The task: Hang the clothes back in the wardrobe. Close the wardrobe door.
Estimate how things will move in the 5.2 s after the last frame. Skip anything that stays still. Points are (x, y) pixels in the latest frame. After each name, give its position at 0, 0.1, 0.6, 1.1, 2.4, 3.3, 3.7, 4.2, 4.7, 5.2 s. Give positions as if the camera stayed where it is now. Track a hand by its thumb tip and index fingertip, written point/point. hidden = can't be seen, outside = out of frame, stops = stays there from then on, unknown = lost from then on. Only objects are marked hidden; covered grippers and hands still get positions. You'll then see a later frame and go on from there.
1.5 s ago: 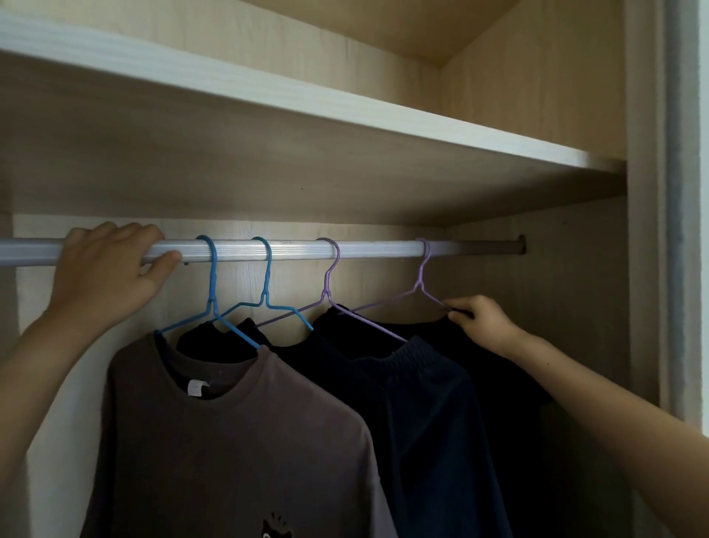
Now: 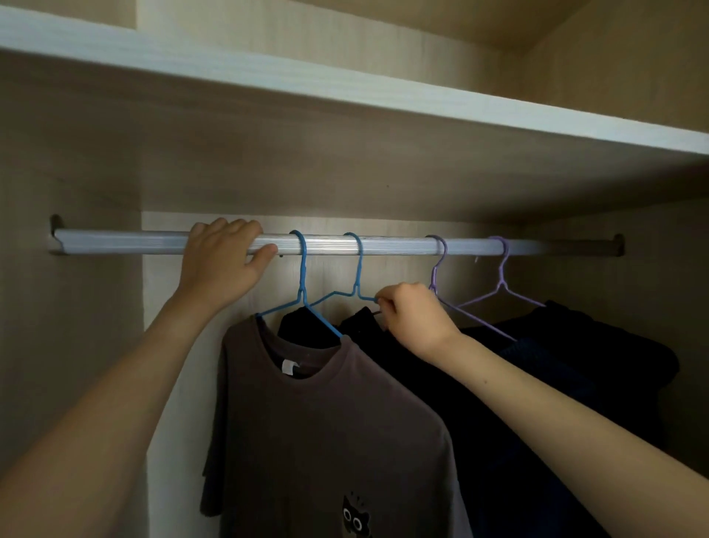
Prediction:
brown cat T-shirt on blue hanger: (332, 438) (332, 438) (326, 444) (339, 444) outside outside outside outside hidden hidden
black garment on blue hanger: (454, 410) (455, 410) (488, 482) (488, 482) (488, 482) (488, 482) (488, 482) hidden hidden hidden
left hand: (271, 244)/(255, 248) (271, 244)/(254, 248) (271, 246)/(256, 248) (269, 246)/(254, 246) outside outside outside unknown
right hand: (389, 302)/(382, 314) (406, 301)/(398, 313) (324, 319)/(348, 344) (351, 327)/(367, 351) outside outside outside outside outside outside

